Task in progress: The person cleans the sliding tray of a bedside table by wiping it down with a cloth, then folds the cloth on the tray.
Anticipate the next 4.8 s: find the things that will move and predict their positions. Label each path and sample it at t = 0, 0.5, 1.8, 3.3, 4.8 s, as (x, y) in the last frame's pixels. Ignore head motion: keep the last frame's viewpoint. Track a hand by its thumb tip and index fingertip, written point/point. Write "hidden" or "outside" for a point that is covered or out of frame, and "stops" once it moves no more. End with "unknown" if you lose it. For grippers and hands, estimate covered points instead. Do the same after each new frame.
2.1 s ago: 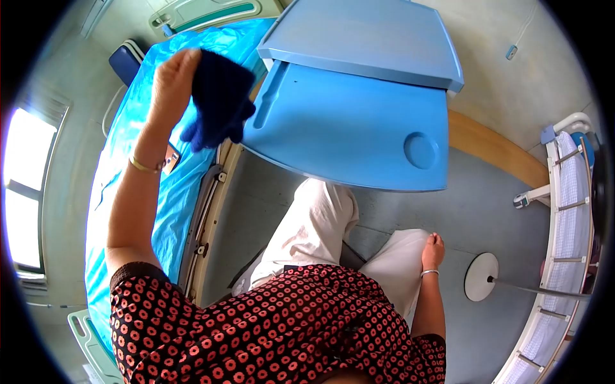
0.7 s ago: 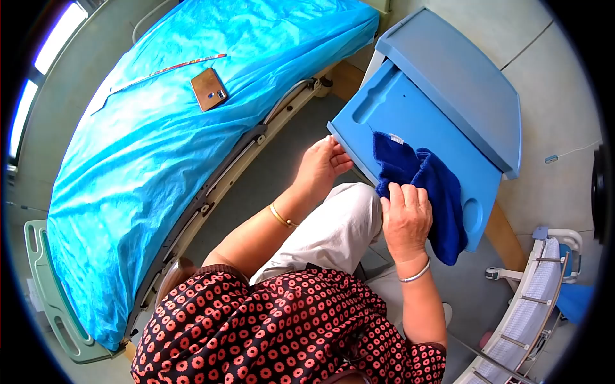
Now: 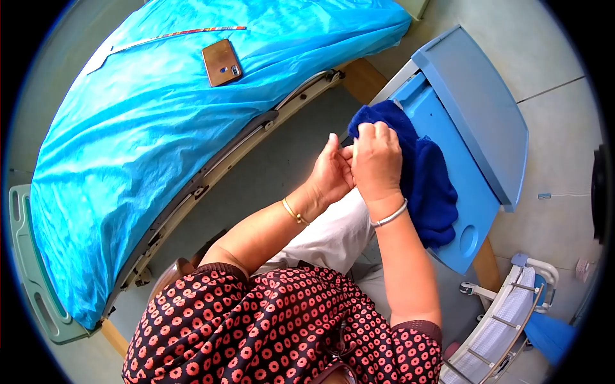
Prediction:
dark blue cloth: (421, 176) (435, 216) (458, 245) (451, 287) (449, 265)
left hand: (333, 132)/(369, 146) (325, 130)/(371, 147) (336, 129)/(367, 150) (347, 136)/(357, 149) (404, 213)/(404, 218)
right hand: (358, 140)/(362, 139) (415, 235)/(421, 229) (440, 263)/(449, 261) (489, 284)/(491, 286) (455, 258)/(472, 253)

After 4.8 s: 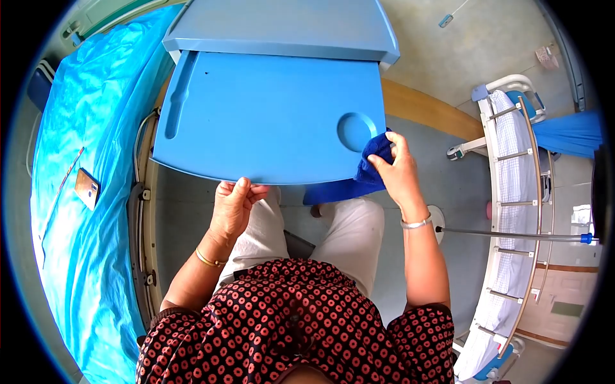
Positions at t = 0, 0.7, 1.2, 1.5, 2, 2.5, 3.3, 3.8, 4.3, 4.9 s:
dark blue cloth: (369, 169) (376, 175) (371, 146) (378, 150) (372, 179) (372, 150) (402, 172) (361, 198) (293, 184) (307, 102)
left hand: (242, 178)/(250, 181) (242, 179)/(256, 175) (239, 176)/(257, 177) (237, 176)/(255, 171) (236, 176)/(255, 181) (237, 178)/(258, 181) (239, 178)/(258, 184) (320, 233)/(321, 212) (281, 196)/(268, 139) (325, 184)/(346, 155)
right hand: (367, 157)/(386, 135) (374, 147)/(376, 141) (358, 178)/(371, 165) (369, 177)/(381, 167) (394, 158)/(398, 154) (359, 184)/(368, 167) (425, 158)/(419, 158) (379, 198)/(364, 194) (328, 264)/(336, 244) (372, 218)/(369, 213)

